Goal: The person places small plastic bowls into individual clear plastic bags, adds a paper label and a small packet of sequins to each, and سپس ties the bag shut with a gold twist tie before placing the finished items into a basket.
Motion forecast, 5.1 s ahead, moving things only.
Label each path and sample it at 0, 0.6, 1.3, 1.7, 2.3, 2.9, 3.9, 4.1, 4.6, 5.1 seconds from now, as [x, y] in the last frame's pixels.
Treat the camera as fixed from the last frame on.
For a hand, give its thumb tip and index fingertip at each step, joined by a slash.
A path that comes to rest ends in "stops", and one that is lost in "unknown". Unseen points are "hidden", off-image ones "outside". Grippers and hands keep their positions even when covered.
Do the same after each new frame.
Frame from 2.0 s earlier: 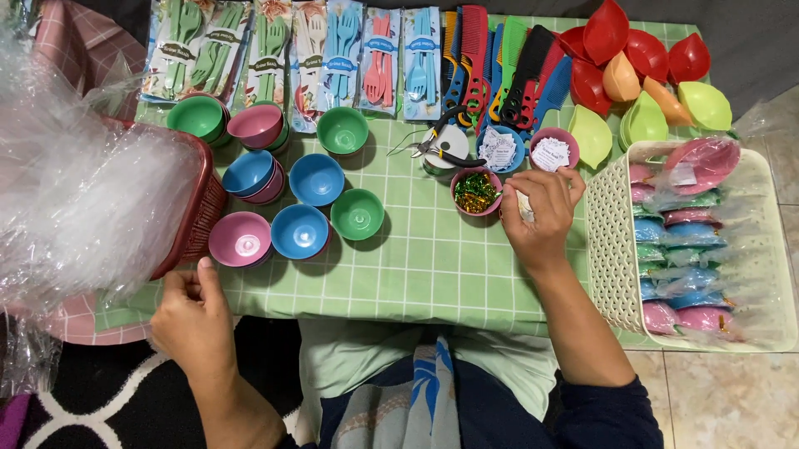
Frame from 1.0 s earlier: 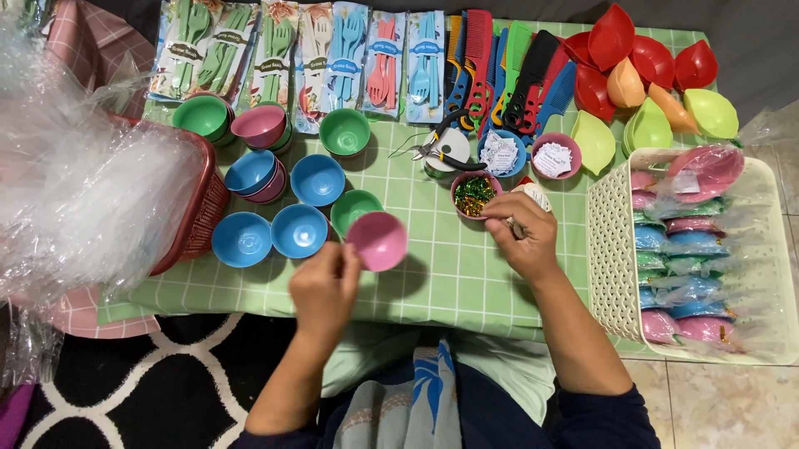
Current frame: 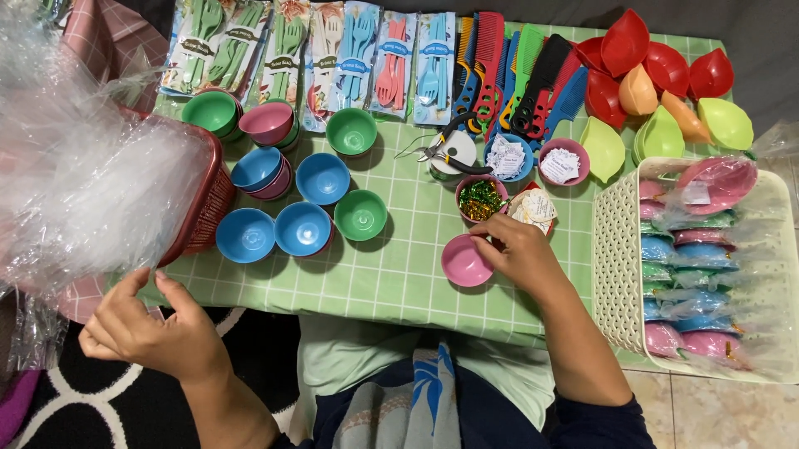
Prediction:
small pink plastic bowl: [467, 259] [467, 262] [524, 198] [515, 200] [494, 203] [495, 178] [452, 209] [452, 206] [446, 185] [448, 188]
clear plastic bag: hidden [161, 257] [455, 272] [442, 295] [473, 286] [472, 249] [431, 255] [431, 250] [436, 233] [439, 232]
left hand: [150, 274]/[138, 273] [136, 315]/[129, 326] [460, 230]/[462, 229] [436, 265]/[450, 235] [445, 254]/[446, 252] [460, 193]/[472, 192] [446, 170]/[461, 163] [441, 168]/[459, 164] [441, 179]/[447, 169] [444, 184]/[451, 170]
right hand: [473, 241]/[470, 234] [472, 245]/[477, 240] [555, 191]/[562, 198] [546, 192]/[552, 197] [521, 193]/[527, 199] [522, 163]/[527, 165] [456, 178]/[445, 172] [443, 203]/[443, 179] [517, 144]/[514, 134] [513, 160]/[513, 150]

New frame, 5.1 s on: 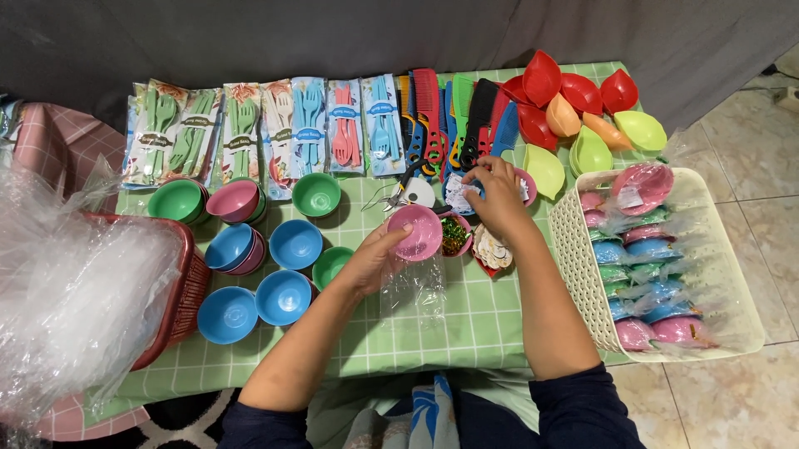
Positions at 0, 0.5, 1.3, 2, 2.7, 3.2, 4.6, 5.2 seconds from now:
small pink plastic bowl: [413, 232] [412, 232] [420, 247] [408, 232] [411, 235] [428, 231] [424, 239] [423, 246]
clear plastic bag: [413, 274] [411, 275] [416, 287] [414, 275] [416, 281] [431, 276] [412, 274] [415, 281]
white paper label: hidden [470, 175] [438, 203] [406, 232] [411, 235] [423, 230] [420, 238] [417, 250]
left hand: [409, 229]/[413, 214] [407, 226]/[412, 212] [406, 222]/[425, 213] [384, 211]/[413, 206] [388, 212]/[419, 212] [394, 221]/[406, 214] [414, 230]/[426, 220] [399, 221]/[414, 215]
right hand: [467, 195]/[465, 186] [480, 171]/[479, 165] [429, 225]/[415, 231] [431, 223]/[422, 209] [429, 232]/[425, 209] [440, 214]/[441, 200] [443, 226]/[435, 215] [443, 222]/[444, 225]

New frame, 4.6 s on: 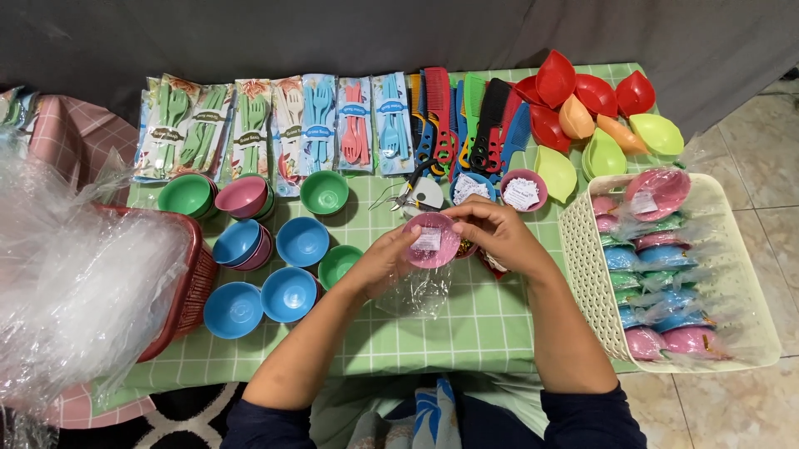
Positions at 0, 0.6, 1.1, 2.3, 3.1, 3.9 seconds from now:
small pink plastic bowl: [431, 239] [430, 247] [433, 254] [430, 240] [432, 254] [429, 277]
white paper label: [427, 238] [423, 251] [429, 262] [422, 236] [425, 255] [423, 277]
left hand: [421, 230]/[434, 220] [406, 221]/[421, 215] [406, 222]/[410, 226] [397, 223]/[427, 226] [415, 228]/[434, 237] [426, 237]/[449, 237]
right hand: [451, 227]/[443, 215] [451, 223]/[451, 226] [450, 223]/[451, 224] [465, 217]/[464, 212] [439, 229]/[438, 227] [430, 247]/[427, 243]

